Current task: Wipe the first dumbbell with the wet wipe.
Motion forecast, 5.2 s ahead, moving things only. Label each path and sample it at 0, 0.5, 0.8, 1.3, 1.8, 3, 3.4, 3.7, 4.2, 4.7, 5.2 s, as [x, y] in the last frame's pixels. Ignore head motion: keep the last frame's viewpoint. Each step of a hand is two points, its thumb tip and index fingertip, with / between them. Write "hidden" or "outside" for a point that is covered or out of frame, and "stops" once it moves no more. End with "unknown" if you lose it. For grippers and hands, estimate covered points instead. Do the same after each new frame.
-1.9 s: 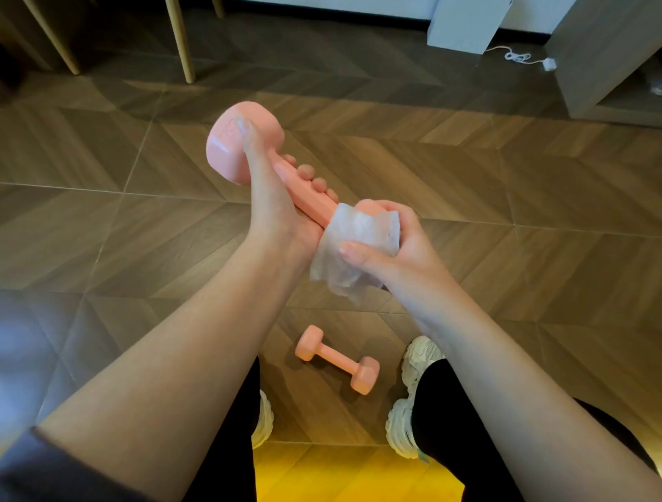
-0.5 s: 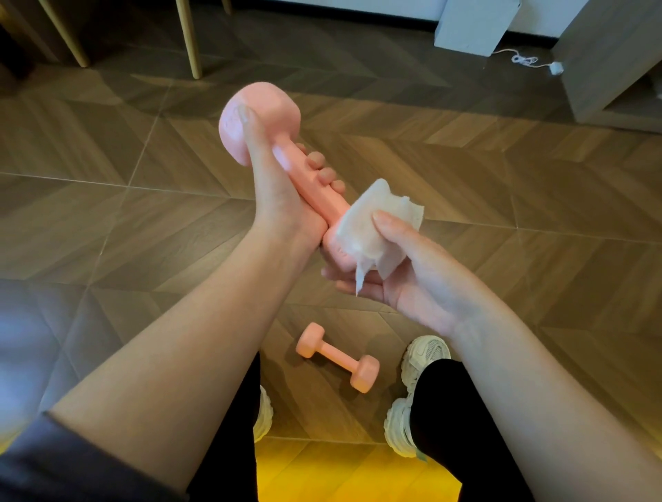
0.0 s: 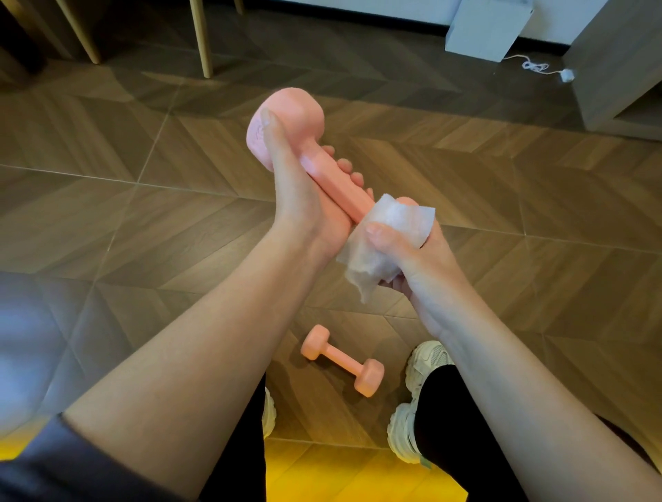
pink dumbbell: [333, 182] [323, 181] [336, 180] [332, 183] [331, 174] [374, 206] [384, 209] [366, 205] [372, 210] [374, 210] [369, 204]
white wet wipe: [385, 240] [401, 232] [387, 241] [404, 240] [415, 234] [387, 269] [387, 270] [379, 269] [382, 272] [390, 276] [378, 274]
left hand: [276, 115]/[338, 156] [256, 118]/[319, 152] [278, 110]/[340, 155] [263, 114]/[329, 153] [257, 108]/[333, 148] [355, 120]/[397, 195] [385, 118]/[414, 200] [372, 118]/[386, 188] [358, 116]/[413, 179] [348, 99]/[413, 196] [379, 116]/[396, 191]
right hand: [367, 231]/[379, 212] [392, 227]/[370, 214] [370, 226]/[374, 216] [391, 227]/[371, 211] [415, 214]/[380, 209] [375, 251]/[351, 256] [372, 254]/[357, 253] [369, 256]/[357, 254] [368, 259]/[348, 270] [379, 263]/[356, 265] [366, 259]/[358, 260]

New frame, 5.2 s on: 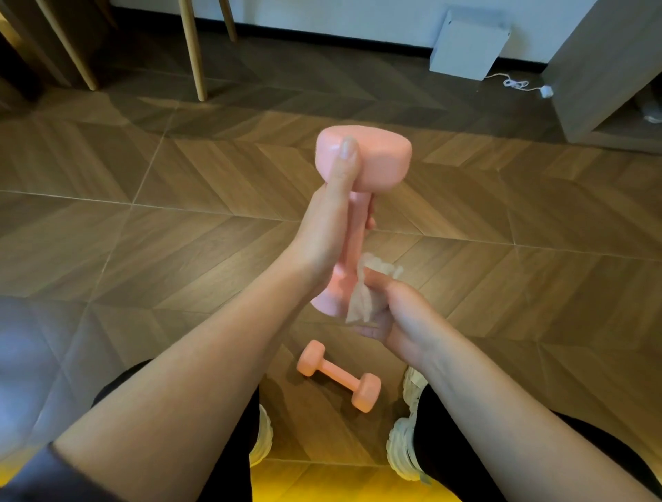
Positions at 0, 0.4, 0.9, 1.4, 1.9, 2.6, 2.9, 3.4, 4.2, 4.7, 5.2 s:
pink dumbbell: [354, 224] [356, 232] [366, 241] [357, 237] [368, 253] [370, 246] [369, 250] [369, 237] [369, 246] [361, 234] [356, 248]
white wet wipe: [368, 289] [378, 295] [372, 297] [369, 290] [380, 297] [380, 288] [384, 292] [381, 279] [391, 292] [385, 278] [411, 260]
left hand: [358, 144]/[380, 210] [343, 144]/[390, 202] [347, 142]/[400, 226] [339, 147]/[387, 210] [349, 149]/[421, 225] [360, 154]/[402, 233] [345, 147]/[399, 232] [372, 159]/[396, 227] [330, 148]/[396, 230] [357, 149]/[386, 215] [320, 149]/[378, 220]
right hand: [357, 275]/[349, 276] [361, 280]/[351, 285] [358, 285]/[344, 293] [355, 285]/[342, 295] [362, 290]/[342, 298] [354, 289]/[344, 303] [358, 278]/[338, 298] [363, 277]/[354, 279] [362, 283]/[342, 299] [364, 274]/[354, 284] [411, 249]/[412, 256]

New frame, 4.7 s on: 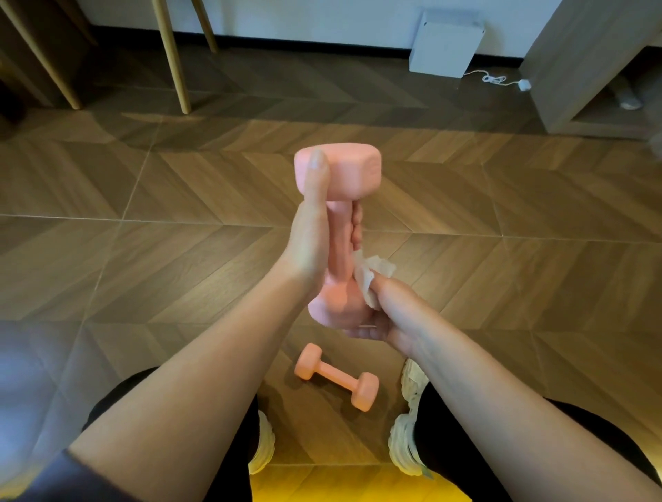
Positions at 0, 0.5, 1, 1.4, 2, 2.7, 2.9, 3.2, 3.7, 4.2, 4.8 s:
pink dumbbell: [339, 236] [336, 250] [328, 248] [344, 261] [362, 278] [424, 226] [418, 224] [426, 216] [432, 214] [431, 209] [437, 205]
white wet wipe: [370, 276] [393, 258] [354, 282] [347, 295] [375, 262] [447, 209] [446, 212] [452, 207] [456, 213] [461, 197] [469, 199]
left hand: [327, 155]/[363, 216] [295, 156]/[355, 221] [290, 154]/[347, 214] [323, 165]/[374, 212] [370, 196]/[394, 253] [393, 255]/[387, 258] [390, 258]/[362, 228] [396, 232]/[363, 211] [400, 270]/[382, 197] [381, 200]/[394, 245] [397, 222]/[378, 221]
right hand: [349, 274]/[341, 285] [393, 247]/[394, 253] [372, 261]/[346, 287] [328, 297]/[331, 286] [353, 255]/[355, 258] [441, 197]/[426, 193] [441, 197]/[434, 193] [458, 188]/[441, 187] [464, 191]/[446, 193] [466, 181]/[449, 170] [473, 177]/[461, 172]

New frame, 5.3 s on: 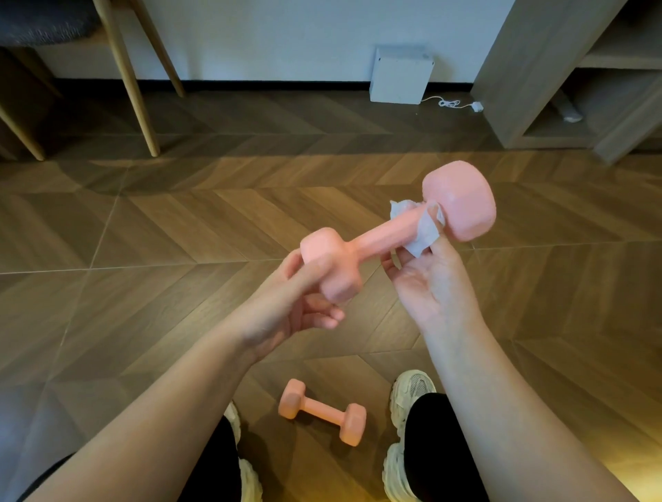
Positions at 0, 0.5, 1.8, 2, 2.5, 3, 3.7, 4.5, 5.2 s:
pink dumbbell: [390, 235] [381, 236] [405, 241] [397, 239] [385, 228] [371, 220] [386, 234] [392, 231] [381, 237]
white wet wipe: [418, 229] [406, 229] [430, 231] [415, 230] [369, 244] [360, 241] [415, 226] [376, 238] [411, 222]
left hand: [337, 251]/[339, 258] [318, 230]/[345, 273] [336, 247]/[355, 257] [345, 264]/[340, 243] [338, 269]/[328, 238] [313, 254]/[324, 241] [344, 279]/[327, 220] [349, 279]/[330, 219] [309, 238]/[354, 295]
right hand: [420, 208]/[409, 204] [408, 209]/[394, 204] [432, 211]/[420, 211] [423, 216]/[406, 215] [375, 234]/[354, 241] [361, 236]/[345, 231] [415, 218]/[406, 217] [375, 229]/[361, 228] [409, 212]/[402, 200]

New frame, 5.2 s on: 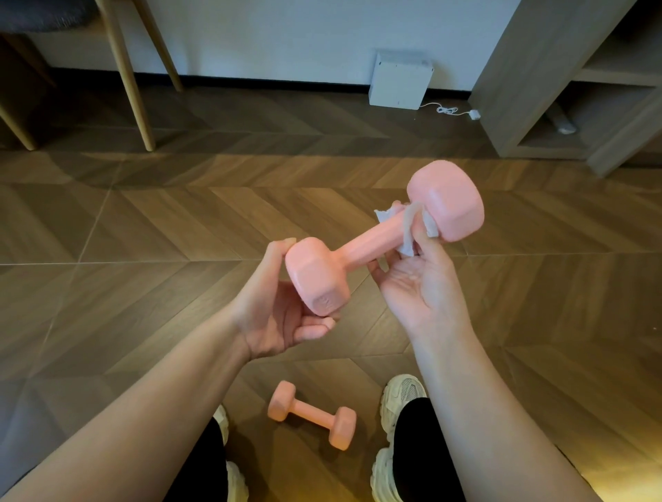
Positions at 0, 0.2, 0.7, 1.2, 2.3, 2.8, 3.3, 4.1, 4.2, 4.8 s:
pink dumbbell: [379, 240] [385, 235] [402, 235] [379, 232] [404, 216] [408, 224] [412, 231] [391, 228] [388, 232] [386, 223]
white wet wipe: [409, 227] [415, 228] [431, 227] [388, 222] [378, 241] [380, 242] [381, 243] [381, 239] [402, 234] [369, 242]
left hand: [306, 239]/[350, 298] [332, 263]/[330, 249] [351, 282]/[336, 235] [320, 251]/[368, 293] [332, 234]/[345, 231] unknown
right hand: [408, 216]/[401, 204] [419, 209]/[407, 203] [436, 207]/[425, 200] [393, 220]/[378, 197] [356, 236]/[349, 223] unknown

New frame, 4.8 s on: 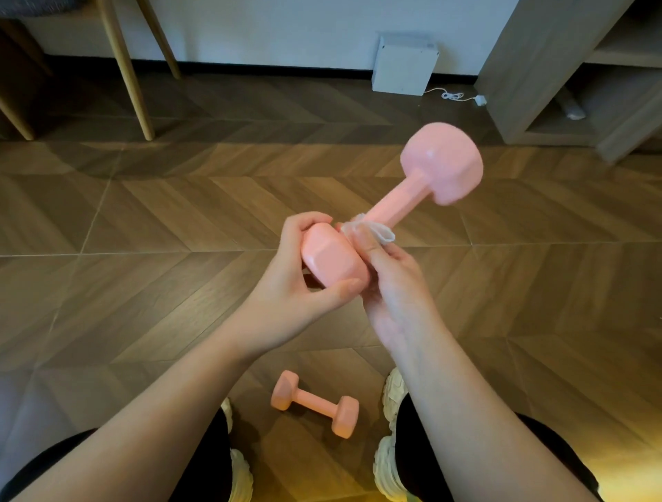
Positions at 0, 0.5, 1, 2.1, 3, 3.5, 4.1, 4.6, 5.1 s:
pink dumbbell: [389, 211] [390, 234] [384, 230] [386, 234] [391, 221] [395, 219] [388, 228] [351, 256] [299, 280]
white wet wipe: [371, 231] [414, 216] [409, 214] [413, 215] [414, 209] [418, 206] [409, 219] [344, 277] [344, 293]
left hand: [362, 284]/[334, 222] [358, 298]/[341, 239] [348, 288]/[336, 237] [319, 248]/[364, 272] [330, 243]/[353, 257] [310, 222]/[363, 268] [357, 298]/[319, 235] [327, 229]/[332, 238] [303, 252]/[300, 267]
right hand: [354, 229]/[342, 225] [414, 205]/[394, 204] [404, 201]/[393, 202] [419, 209]/[389, 193] [415, 203]/[404, 186] [408, 204]/[411, 182] [411, 205]/[386, 203] [320, 283]/[320, 282] [333, 293]/[336, 300]

